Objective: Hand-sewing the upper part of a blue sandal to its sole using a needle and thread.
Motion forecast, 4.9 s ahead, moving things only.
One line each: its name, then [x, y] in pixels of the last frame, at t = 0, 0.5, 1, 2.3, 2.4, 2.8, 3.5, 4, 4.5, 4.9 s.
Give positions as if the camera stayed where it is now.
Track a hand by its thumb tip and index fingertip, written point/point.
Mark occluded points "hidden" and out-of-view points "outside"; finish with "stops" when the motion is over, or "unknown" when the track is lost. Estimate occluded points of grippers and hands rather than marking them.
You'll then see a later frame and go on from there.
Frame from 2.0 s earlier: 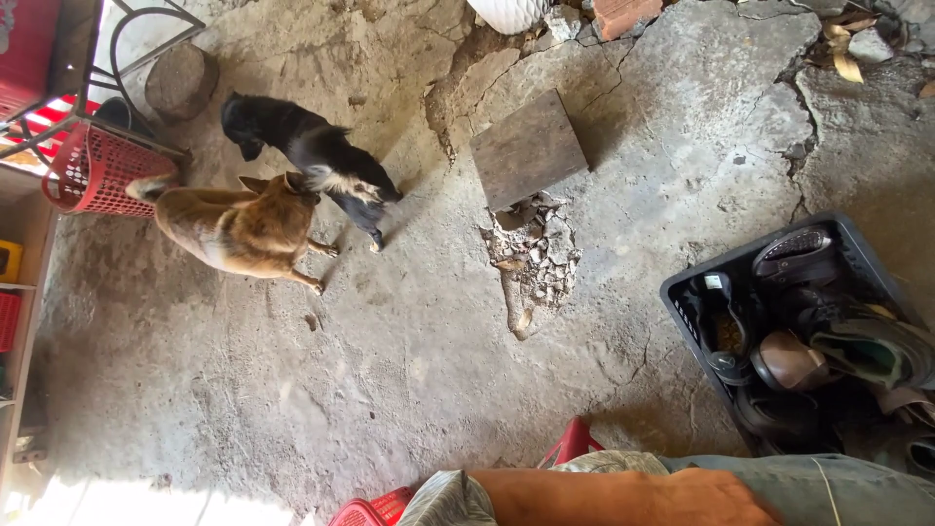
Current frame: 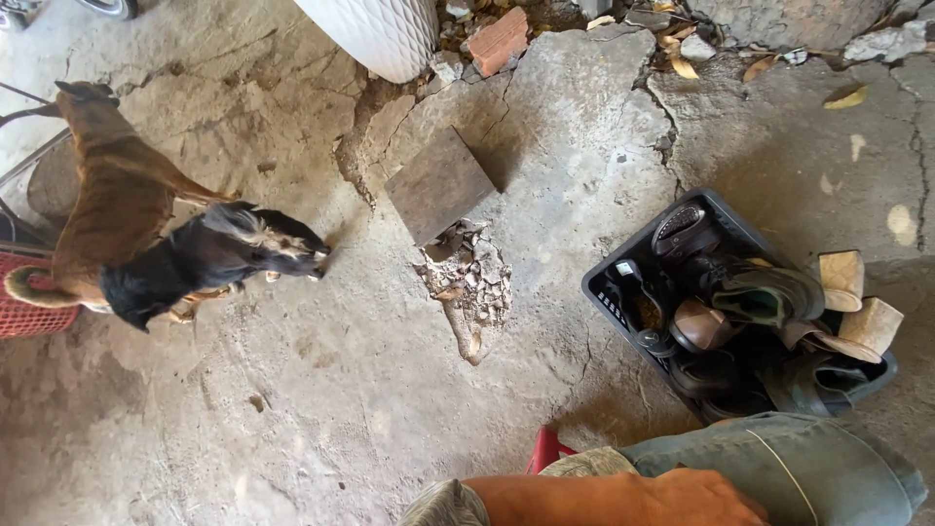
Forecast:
stitching awl needle: hidden hidden hidden outside outside outside outside outside outside [809, 406]
white sewing thread: [783, 470] [783, 470] outside outside outside outside outside outside outside [745, 523]
left hand: outside outside outside outside outside outside outside outside outside [797, 419]/[778, 401]

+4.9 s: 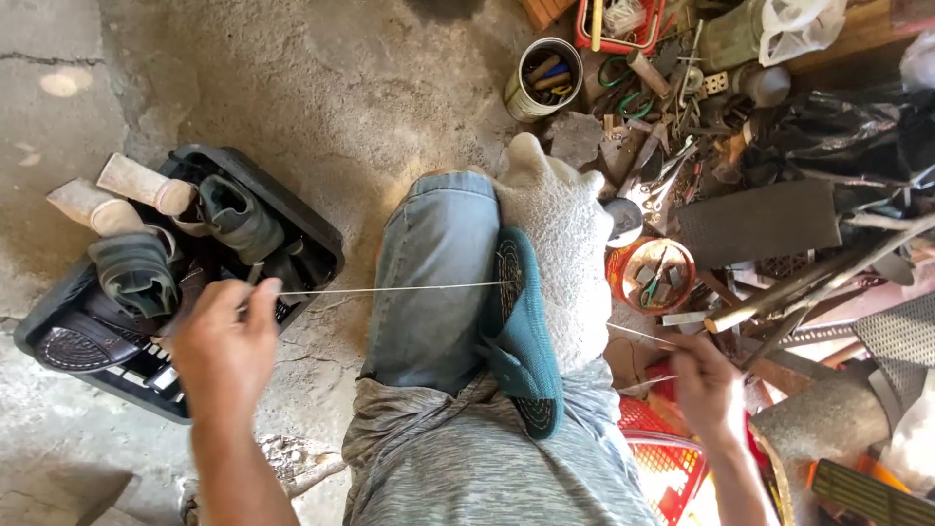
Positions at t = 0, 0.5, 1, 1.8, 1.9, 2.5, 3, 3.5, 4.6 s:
blue slide sandal: [526, 333] [526, 323] [532, 330] [598, 281] [598, 280] [596, 280] [589, 295] [564, 294] [500, 298]
stitching awl needle: [253, 278] [498, 312] [515, 331] [514, 282] [531, 287] [552, 283] hidden hidden hidden
white sewing thread: [402, 288] [426, 282] [430, 287] [473, 275] stops
left hand: [270, 286]/[261, 301] [487, 314]/[485, 284] [493, 328]/[493, 325] [483, 328]/[493, 283] [495, 331]/[513, 286] [522, 320]/[549, 278] [503, 310]/[528, 271] [495, 301]/[503, 297] [453, 272]/[488, 270]
right hand: [671, 363]/[652, 349] [633, 392]/[609, 373] [540, 453]/[558, 385] [672, 317]/[660, 303] [674, 313]/[663, 300] [675, 307]/[667, 299] [618, 352]/[614, 313] [569, 361]/[596, 304] [592, 269]/[581, 256]

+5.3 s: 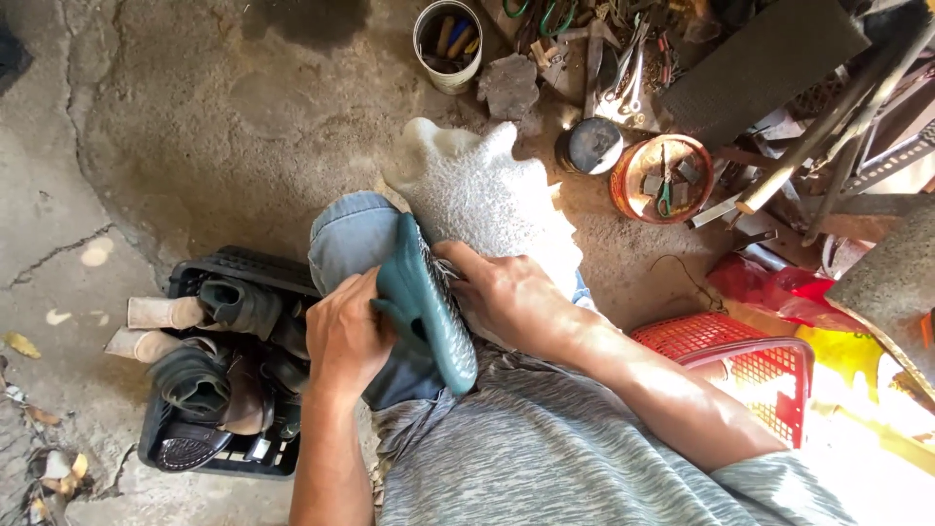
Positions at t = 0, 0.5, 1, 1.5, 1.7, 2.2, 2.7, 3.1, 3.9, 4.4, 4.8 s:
blue slide sandal: [428, 304] [424, 315] [458, 296] [505, 261] [512, 255] [517, 254] [509, 261] [493, 267] [460, 300] [470, 293] [481, 287]
stitching awl needle: hidden hidden [397, 330] [412, 328] [466, 303] [441, 305] [471, 292] [322, 345] [400, 318] [445, 306] [457, 301]
white sewing thread: [450, 270] [458, 269] [530, 299] [422, 287] [439, 290] [415, 299] [371, 326] [392, 306] [372, 299] [333, 304] [328, 305]
left hand: [378, 303]/[403, 292] [374, 328]/[362, 328] [437, 337]/[397, 339] [446, 325]/[418, 324] [460, 302]/[451, 297] [458, 318]/[444, 344] [446, 298]/[440, 295] [379, 339]/[393, 347] [400, 310]/[386, 280] [428, 311]/[431, 292] [441, 305]/[435, 311]
right hand: [459, 284]/[440, 260] [485, 280]/[462, 272] [547, 316]/[522, 318] [556, 256]/[539, 255] [560, 249]/[558, 277] [567, 245]/[566, 281] [560, 257]/[571, 301] [534, 288]/[561, 320] [481, 275]/[453, 253] [567, 262]/[572, 296] [571, 317]/[530, 277]

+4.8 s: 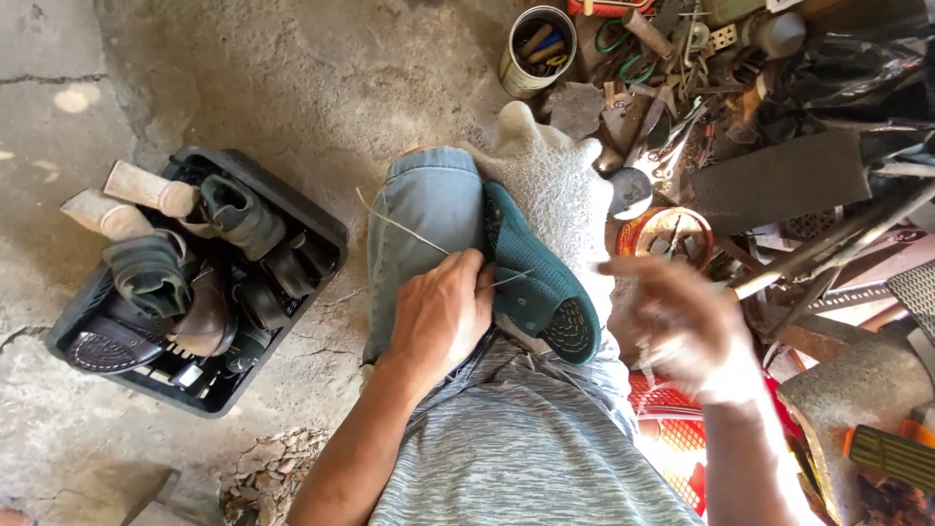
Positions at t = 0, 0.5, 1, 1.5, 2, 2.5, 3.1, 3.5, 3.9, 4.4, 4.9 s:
blue slide sandal: [538, 275] [551, 274] [554, 262] [583, 275] [575, 267] [574, 269] [570, 284] [562, 280] [515, 277] [487, 274] [495, 279]
stitching awl needle: [504, 281] [519, 279] [521, 273] [491, 282] [553, 286] [555, 277] [523, 301] hidden hidden hidden hidden
white sewing thread: [416, 235] [421, 242] [428, 244] [465, 228] [465, 228] [465, 228] [465, 228] [465, 228] [465, 228] [465, 228] [549, 247]
left hand: [487, 279]/[478, 283] [508, 275]/[500, 289] [517, 268]/[508, 288] [461, 306]/[466, 272] [516, 330]/[542, 285] [518, 326]/[545, 279] [498, 310]/[518, 281] [495, 295]/[490, 297] [453, 271]/[461, 270] [438, 264]/[454, 270] [440, 258]/[452, 271]
right hand: [664, 328]/[620, 279] [610, 368]/[593, 336] [574, 328]/[581, 335] [671, 285]/[653, 279] [662, 278]/[640, 276] [661, 280]/[641, 275] [598, 342]/[585, 324] [579, 339]/[568, 338] [574, 372]/[576, 283] [544, 250]/[544, 232] [547, 260]/[534, 244]

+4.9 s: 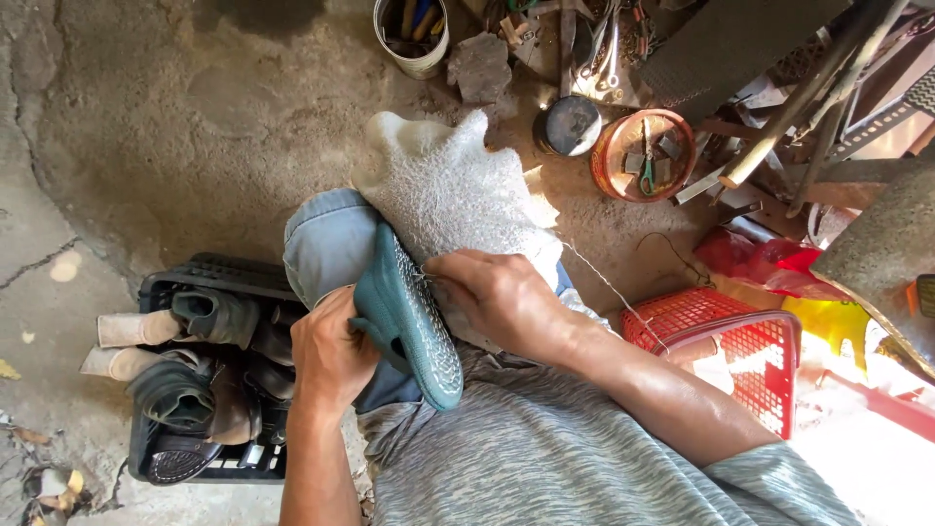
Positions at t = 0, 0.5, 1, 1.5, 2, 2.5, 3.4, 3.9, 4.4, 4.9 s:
blue slide sandal: [412, 314] [415, 297] [408, 298] [473, 263] [482, 262] [481, 265] [468, 276] [451, 297] stops
stitching awl needle: hidden hidden [353, 342] [387, 329] [430, 314] [424, 272] [350, 392] [391, 355] [417, 344] [425, 329]
white sewing thread: [431, 275] [432, 266] [444, 288] [388, 297] [382, 289] [362, 286] [418, 320] [429, 296] [531, 283] [460, 267]
left hand: [364, 309]/[379, 317] [365, 327]/[371, 315] [395, 345]/[358, 345] [422, 319]/[392, 316] [434, 320]/[447, 324] [420, 280]/[415, 279] [369, 404]/[376, 415] [394, 338]/[375, 303] [411, 342]/[427, 328] [435, 336]/[446, 313]
right hand: [445, 282]/[426, 272] [465, 273]/[442, 235] [488, 311]/[472, 317] [526, 274]/[509, 233] [540, 251]/[526, 272] [541, 255]/[537, 279] [525, 287]/[521, 288] [700, 222]/[689, 259] [514, 392]/[498, 284] [495, 397]/[511, 341]

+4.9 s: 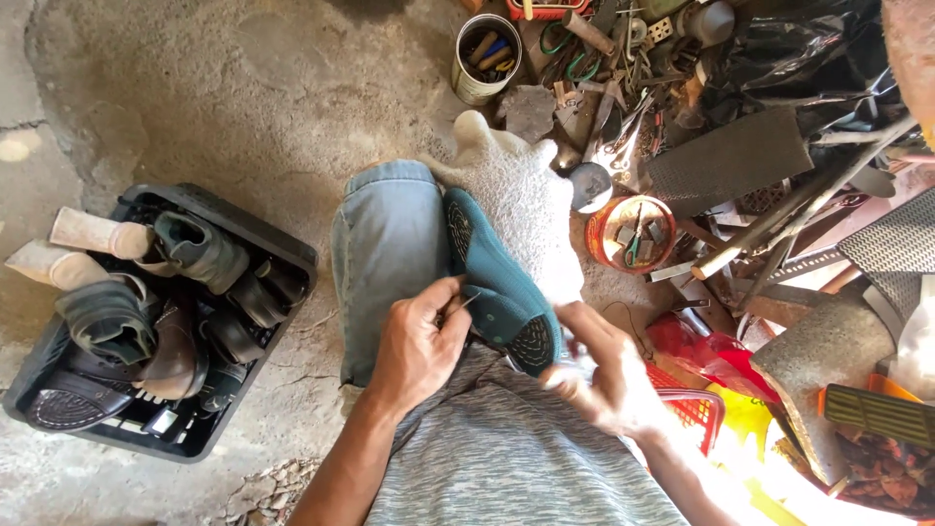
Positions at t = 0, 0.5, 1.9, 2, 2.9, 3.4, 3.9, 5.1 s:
blue slide sandal: [501, 283] [539, 256] [514, 260] [511, 259] [445, 285] [450, 286] [480, 278] [500, 276]
stitching awl needle: [457, 305] [449, 252] hidden hidden hidden hidden hidden [426, 294]
white sewing thread: [484, 264] [421, 236] [421, 236] [421, 236] [515, 258] [461, 287] [606, 311] [435, 266]
left hand: [466, 315]/[483, 295] [422, 308]/[428, 266] [443, 294]/[457, 288] [442, 291]/[458, 287] [398, 284]/[397, 297] [403, 282]/[393, 296] [433, 276]/[420, 298] [453, 305]/[409, 317]
right hand: [536, 378]/[541, 336] [617, 264]/[599, 261] [533, 328]/[542, 264] [529, 327]/[540, 263] [620, 240]/[633, 244] [517, 303]/[510, 295] [509, 281]/[499, 251] [626, 346]/[576, 306]

